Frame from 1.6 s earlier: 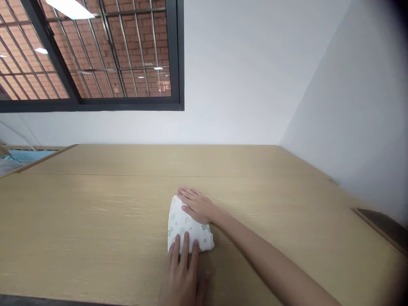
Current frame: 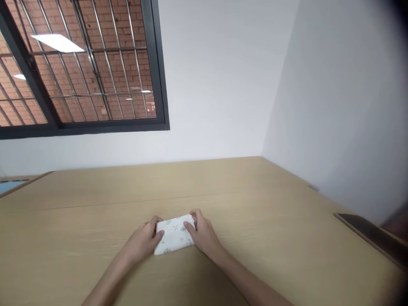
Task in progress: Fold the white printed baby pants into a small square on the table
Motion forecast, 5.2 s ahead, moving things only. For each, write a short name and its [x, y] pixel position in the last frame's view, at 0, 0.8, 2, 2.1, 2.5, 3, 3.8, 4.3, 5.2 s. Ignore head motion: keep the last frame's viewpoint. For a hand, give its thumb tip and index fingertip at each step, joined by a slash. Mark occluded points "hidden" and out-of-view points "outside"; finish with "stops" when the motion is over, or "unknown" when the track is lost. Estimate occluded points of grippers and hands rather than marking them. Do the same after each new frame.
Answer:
white printed baby pants: [175, 234] [174, 234] [182, 242] [186, 243] [188, 244] [189, 242] [186, 242] [187, 241] [188, 246]
left hand: [162, 229]/[163, 226] [174, 248]/[164, 220] [175, 234]/[172, 226] [178, 241]/[176, 229] [176, 256]/[182, 243] [185, 269]/[194, 259] [191, 296]/[204, 264] [190, 279]/[202, 264] [177, 245]/[172, 251]
right hand: [188, 222]/[189, 215] [185, 245]/[178, 225] [191, 221]/[192, 210] [192, 226]/[194, 208] [193, 224]/[195, 212] [194, 225]/[190, 213] [188, 240]/[182, 221] [195, 221]/[194, 210] [194, 228]/[190, 221]

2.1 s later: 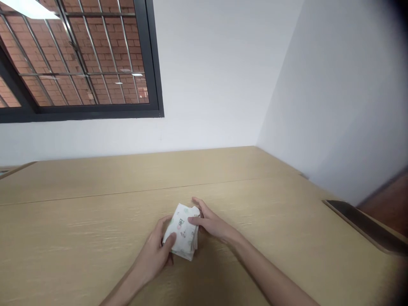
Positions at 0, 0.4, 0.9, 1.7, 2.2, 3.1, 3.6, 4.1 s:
left hand: [175, 231]/[173, 219] [174, 245]/[179, 232] [183, 258]/[193, 248] [189, 282]/[201, 252] [188, 267]/[200, 252] [175, 234]/[170, 240] [173, 235]/[170, 237] [175, 229]/[178, 215]
right hand: [190, 216]/[191, 197] [190, 213]/[193, 202] [192, 214]/[188, 202] [185, 229]/[179, 210] [193, 210]/[192, 199] [191, 217]/[188, 210] [190, 221]/[189, 218] [192, 221]/[191, 218]

